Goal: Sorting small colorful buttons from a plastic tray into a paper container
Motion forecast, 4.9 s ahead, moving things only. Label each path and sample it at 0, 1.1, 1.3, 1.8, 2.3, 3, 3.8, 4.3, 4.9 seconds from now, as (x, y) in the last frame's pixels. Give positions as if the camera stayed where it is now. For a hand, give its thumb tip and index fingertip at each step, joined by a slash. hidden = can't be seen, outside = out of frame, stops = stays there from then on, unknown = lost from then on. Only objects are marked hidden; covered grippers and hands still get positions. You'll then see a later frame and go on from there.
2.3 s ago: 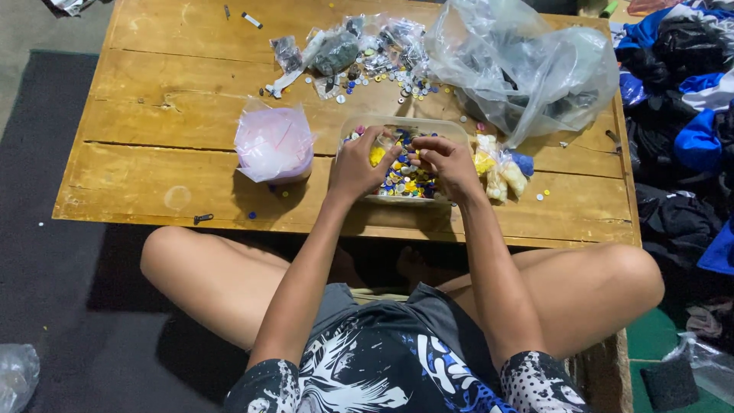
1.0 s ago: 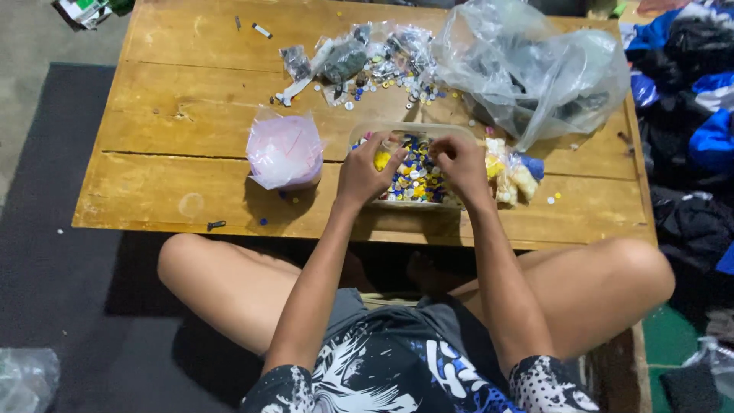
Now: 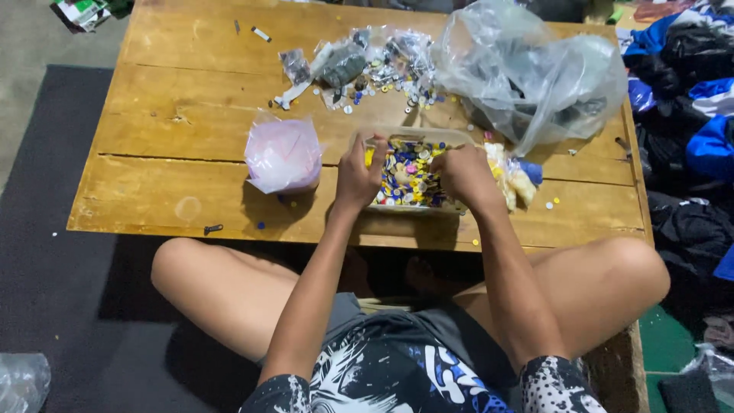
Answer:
small clear bag of yellow buttons: (370, 154) (370, 154) (369, 153) (377, 154) (390, 162) (385, 161) (377, 160) (374, 158) (371, 157)
left hand: (386, 143)/(383, 140) (379, 140)/(384, 139) (381, 140)/(385, 140) (394, 146)/(390, 139) (412, 169)/(395, 149) (410, 162)/(397, 146) (399, 151)/(388, 149) (393, 146)/(383, 144) (390, 144)/(380, 142)
right hand: (444, 169)/(434, 172) (410, 175)/(412, 167) (411, 174)/(418, 167) (424, 161)/(421, 157) (430, 159)/(425, 147) (431, 138)/(428, 133) (425, 164)/(420, 154) (437, 151)/(425, 145) (432, 158)/(421, 156)

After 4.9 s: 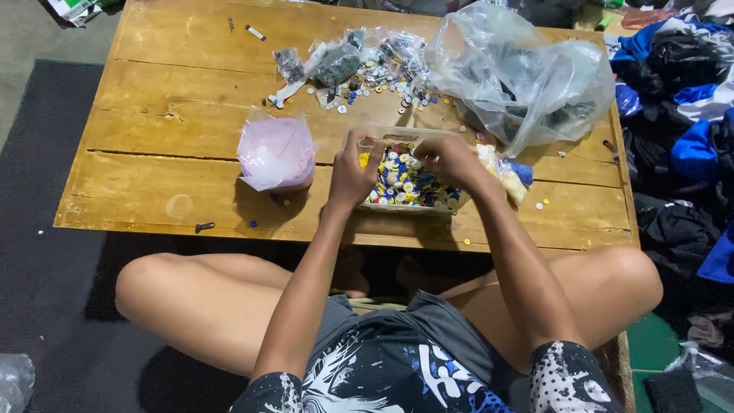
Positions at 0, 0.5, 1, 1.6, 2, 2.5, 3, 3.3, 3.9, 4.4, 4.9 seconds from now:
small clear bag of yellow buttons: (366, 156) (367, 156) (381, 165) (376, 163) (363, 159) (364, 156) (355, 152) (352, 150) (356, 152) stops
left hand: (384, 143)/(374, 141) (386, 143)/(376, 142) (403, 169)/(388, 155) (400, 161)/(385, 151) (384, 145)/(374, 144) (380, 140)/(373, 143) (367, 137)/(359, 135) (363, 134)/(360, 136) (369, 137)/(362, 138) stops
right hand: (426, 158)/(414, 157) (418, 168)/(414, 166) (413, 148)/(408, 141) (411, 159)/(405, 148) (391, 183)/(391, 172) (419, 157)/(413, 147) (367, 166)/(359, 153) (400, 182)/(402, 177) (391, 178)/(382, 169) (385, 173)/(382, 160) (401, 158)/(392, 145)

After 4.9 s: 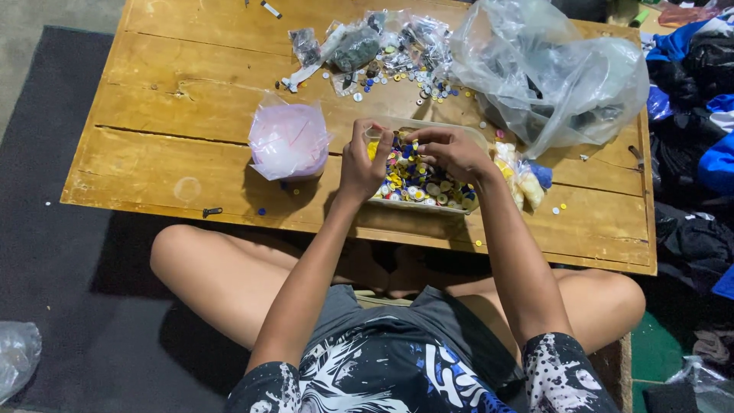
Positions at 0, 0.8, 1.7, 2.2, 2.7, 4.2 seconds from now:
small clear bag of yellow buttons: (374, 146) (376, 146) (389, 153) stops
left hand: (390, 134)/(383, 131) (395, 134)/(385, 131) (416, 148)/(404, 140) (407, 139)/(397, 136) stops
right hand: (418, 152)/(409, 138) (419, 133)/(413, 122) (423, 138)/(408, 122) (403, 161)/(405, 159) (422, 155)/(420, 145) (425, 151)/(429, 140)

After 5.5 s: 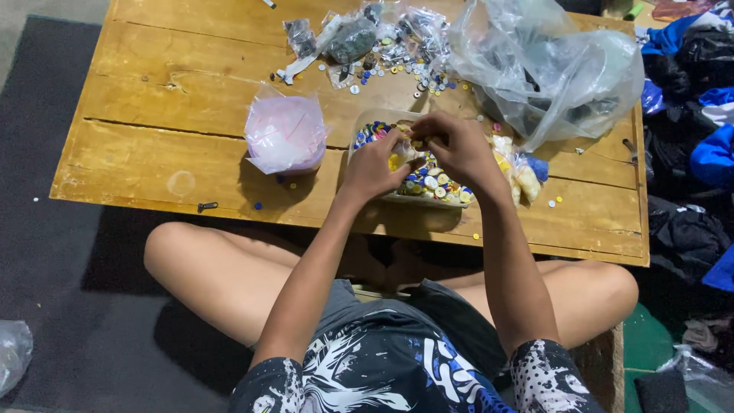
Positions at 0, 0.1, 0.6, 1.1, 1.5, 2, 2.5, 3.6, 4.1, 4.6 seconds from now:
small clear bag of yellow buttons: (398, 157) (396, 158) (397, 154) (393, 147) (375, 141) stops
left hand: (412, 169)/(404, 144) (414, 168)/(405, 144) (417, 156)/(417, 132) (415, 149)/(402, 121) (397, 129)/(387, 123) stops
right hand: (427, 143)/(410, 126) (428, 144)/(410, 130) (426, 132)/(418, 121) (429, 137)/(422, 128) (382, 170)/(390, 160) (425, 145)/(417, 134) (421, 166)/(410, 153) (413, 150)/(408, 132) (411, 143)/(407, 136) (426, 148)/(408, 133)

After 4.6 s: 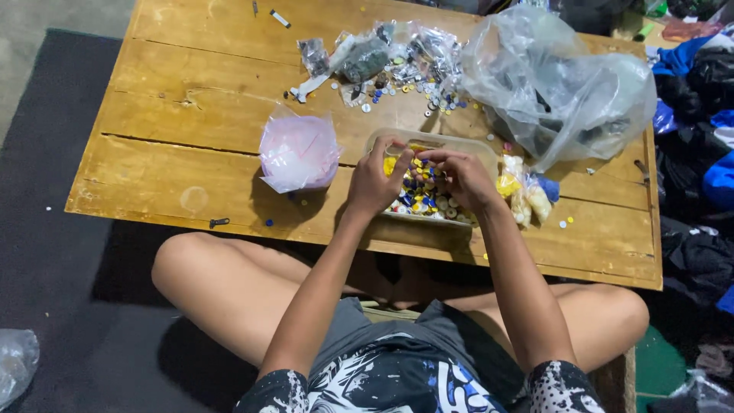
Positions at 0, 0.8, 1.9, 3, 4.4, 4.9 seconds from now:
small clear bag of yellow buttons: (391, 162) (397, 165) (410, 173) stops
left hand: (411, 153)/(402, 145) (420, 159)/(408, 150) (427, 178)/(419, 163) stops
right hand: (439, 169)/(421, 153) (425, 169)/(425, 155) (429, 154)/(426, 146) (446, 151)/(442, 143) (446, 168)/(442, 147) (444, 172)/(442, 147)

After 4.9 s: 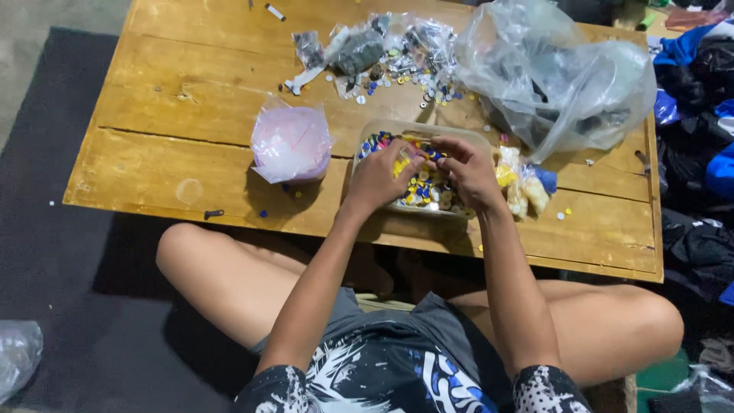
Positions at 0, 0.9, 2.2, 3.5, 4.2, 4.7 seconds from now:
left hand: (419, 167)/(412, 155) (416, 167)/(413, 155) (413, 154)/(406, 146) stops
right hand: (436, 162)/(434, 137) (439, 150)/(429, 137) (399, 153)/(402, 146) (434, 156)/(428, 145) (444, 161)/(435, 149) (437, 183)/(420, 168)

